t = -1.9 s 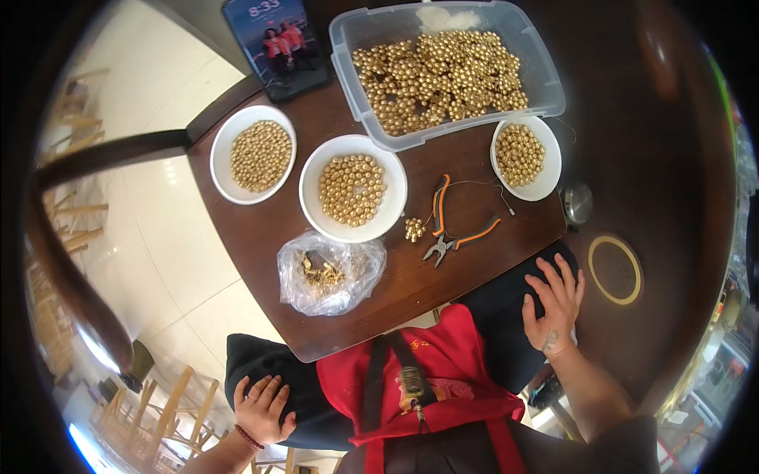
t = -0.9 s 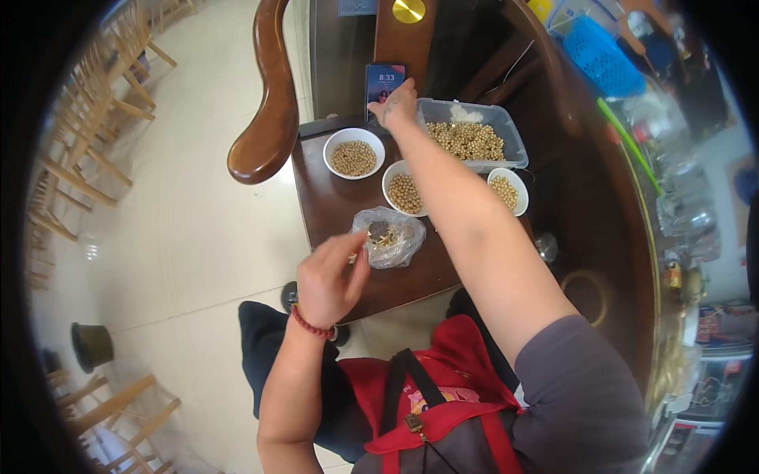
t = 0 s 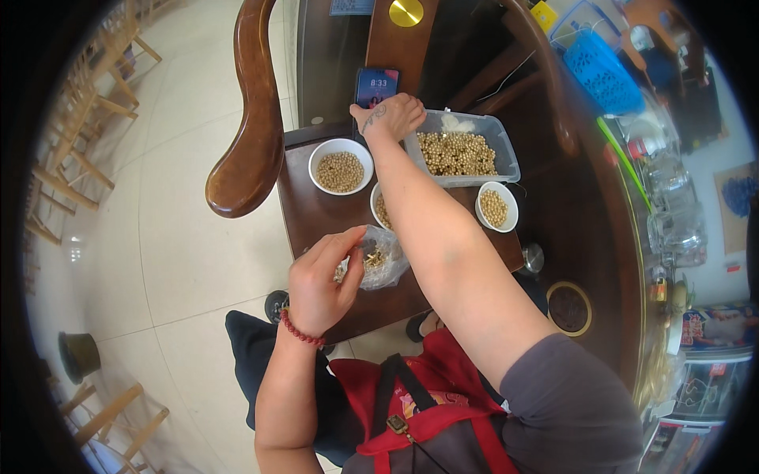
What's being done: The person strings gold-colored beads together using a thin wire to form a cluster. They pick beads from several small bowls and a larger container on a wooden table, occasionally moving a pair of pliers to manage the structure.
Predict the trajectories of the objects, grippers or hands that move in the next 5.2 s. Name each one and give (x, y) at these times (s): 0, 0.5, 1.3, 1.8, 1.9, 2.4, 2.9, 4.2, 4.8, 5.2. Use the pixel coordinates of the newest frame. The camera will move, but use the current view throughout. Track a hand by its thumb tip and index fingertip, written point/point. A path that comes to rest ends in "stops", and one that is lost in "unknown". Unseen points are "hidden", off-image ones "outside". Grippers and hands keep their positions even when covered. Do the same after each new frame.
gold bead cluster: (426, 237) (426, 237) (426, 237) (426, 237) (426, 237) (426, 237) (426, 237) (394, 241) (396, 247) (400, 248)
left hand: (353, 251)/(361, 230) (365, 253)/(374, 228) (377, 253)/(388, 228) (376, 253)/(386, 226) (377, 251)/(388, 226) (382, 257)/(394, 234) (387, 263)/(398, 246) (398, 251)/(393, 230) (402, 256)/(393, 237) (402, 259)/(394, 243)
right hand: (359, 110)/(404, 98) (383, 125)/(422, 83) (412, 117)/(451, 74) (432, 57)/(470, 28) (437, 66)/(474, 37) (475, 200)/(475, 193) (450, 240)/(441, 231) (423, 241)/(421, 229) (415, 249)/(416, 242) (416, 248)/(420, 245)

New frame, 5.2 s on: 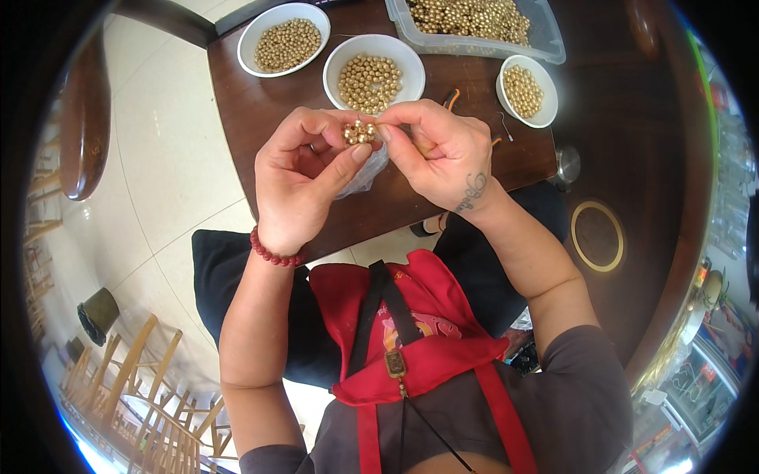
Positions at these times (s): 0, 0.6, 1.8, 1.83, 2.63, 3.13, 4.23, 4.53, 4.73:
gold bead cluster: (361, 133) (364, 136) (369, 150) (368, 149) (367, 149) (361, 155) stops
left hand: (360, 151)/(344, 127) (356, 154)/(351, 136) (354, 155)/(355, 146) (355, 156)/(355, 146) (368, 166)/(355, 147) (374, 166)/(362, 133) (344, 160)/(358, 140) (340, 155)/(360, 138) (332, 151)/(354, 135)
right hand: (386, 132)/(391, 127) (386, 138)/(390, 131) (383, 137)/(384, 131) (384, 136)/(385, 130) (383, 133)/(385, 123) (382, 133)/(383, 124) (389, 146)/(387, 136) (392, 147)/(388, 131) (405, 125)/(403, 111)

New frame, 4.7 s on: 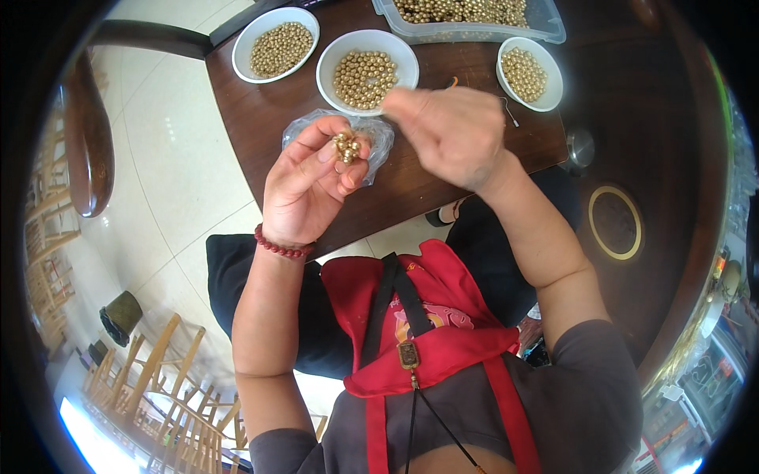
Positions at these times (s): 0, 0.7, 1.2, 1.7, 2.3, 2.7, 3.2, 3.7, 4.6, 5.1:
gold bead cluster: (345, 147) (286, 171) (225, 220) (279, 215) (404, 188) (433, 151) stops
thin gold wire: (376, 114) (410, 70) (394, 136) (474, 230) (566, 152) (492, 86) (439, 67) (371, 72) (357, 102) (361, 101)
left hand: (325, 145)/(347, 128) (287, 176)/(286, 152) (243, 215)/(210, 211) (284, 212)/(278, 206) (406, 195)/(406, 179) (329, 112)/(328, 89) (290, 48)/(294, 39) (281, 50)/(298, 46) (332, 77)/(354, 66) (333, 82)/(356, 74)
right hand: (398, 114)/(391, 100) (564, 18)/(568, 9) (662, 105)/(659, 91) (696, 286)/(692, 273) (706, 145)/(700, 146) (575, 53)/(551, 47) (459, 55)/(444, 54) (382, 74)/(377, 75) (367, 111)/(353, 111) (373, 114)/(354, 113)

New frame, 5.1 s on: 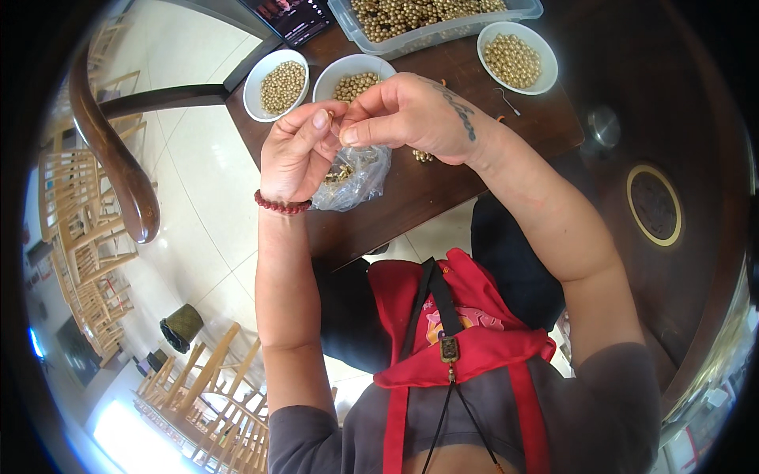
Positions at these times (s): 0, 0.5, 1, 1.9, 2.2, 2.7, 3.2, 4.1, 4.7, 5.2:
thin gold wire: (338, 128) (340, 131) (342, 130) (340, 122) (342, 123) (342, 122) (342, 118) (351, 107) (339, 114) (344, 116)
left hand: (316, 116)/(335, 103) (315, 121)/(333, 108) (318, 123)/(335, 112) (312, 112)/(316, 90) (319, 113)/(323, 93) (318, 116)/(316, 92) (325, 119)/(308, 87) (290, 82)/(288, 80) (310, 94)/(324, 88) (294, 96)/(302, 83)
right hand: (346, 138)/(338, 139) (348, 141)/(345, 146) (349, 141)/(348, 146) (347, 131)/(351, 134) (353, 134)/(354, 133) (349, 131)/(351, 135) (351, 120)/(353, 117) (359, 110)/(362, 110) (352, 118)/(353, 118) (351, 120)/(354, 120)

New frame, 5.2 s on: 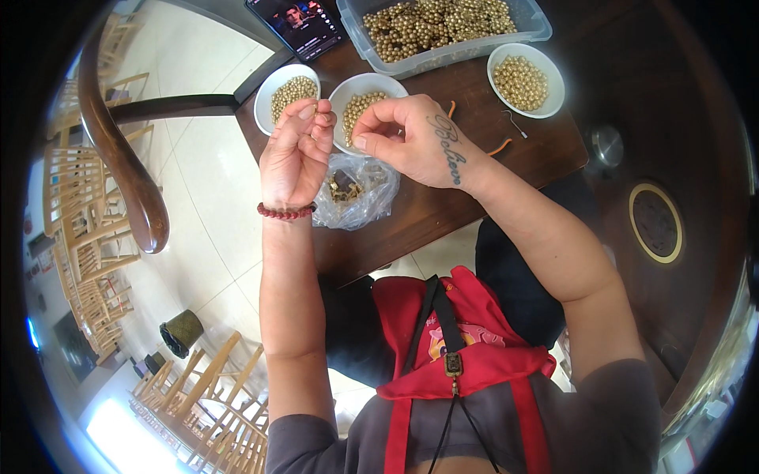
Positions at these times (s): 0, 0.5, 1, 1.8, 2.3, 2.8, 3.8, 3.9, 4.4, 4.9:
thin gold wire: (351, 136) (352, 134) (355, 134) (358, 131) (353, 133) (354, 135) (355, 129) (354, 135) (356, 153) (375, 207)
left hand: (303, 114)/(310, 101) (319, 118)/(330, 108) (332, 123)/(346, 115) (333, 128)/(339, 111) (321, 118)/(324, 97) (334, 116)/(334, 98) (342, 132)/(339, 120) (340, 136)/(336, 122) (346, 157)/(338, 154) (366, 215)/(349, 224)
right hand: (358, 141)/(361, 141) (361, 138)/(361, 138) (362, 141)/(368, 141) (365, 131)/(368, 130) (363, 139)/(364, 136) (363, 142)/(366, 141) (367, 133)/(368, 132) (366, 138)/(367, 137) (377, 153)/(361, 137) (393, 199)/(386, 190)

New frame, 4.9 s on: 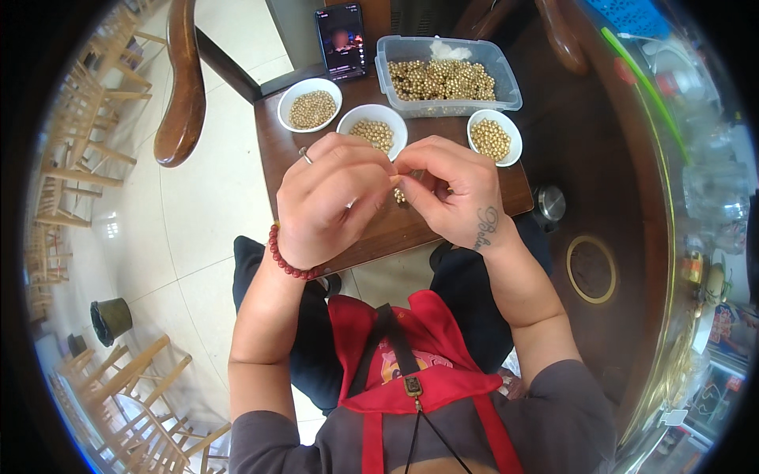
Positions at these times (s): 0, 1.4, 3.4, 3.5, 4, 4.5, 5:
gold bead cluster: (400, 196) hidden (361, 157) (361, 156) (362, 156) (354, 149) (356, 154)
thin gold wire: (393, 174) (478, 112) (302, 150) (301, 150) (371, 143) stops
left hand: (385, 178)/(381, 171) (363, 172)/(376, 181) (360, 157)/(360, 132) (360, 159)/(357, 135) (364, 160)/(360, 138) (352, 148)/(355, 130) (353, 153)/(358, 137)
right hand: (401, 178)/(401, 166) (612, 83)/(607, 70) (380, 147)/(376, 141) stops

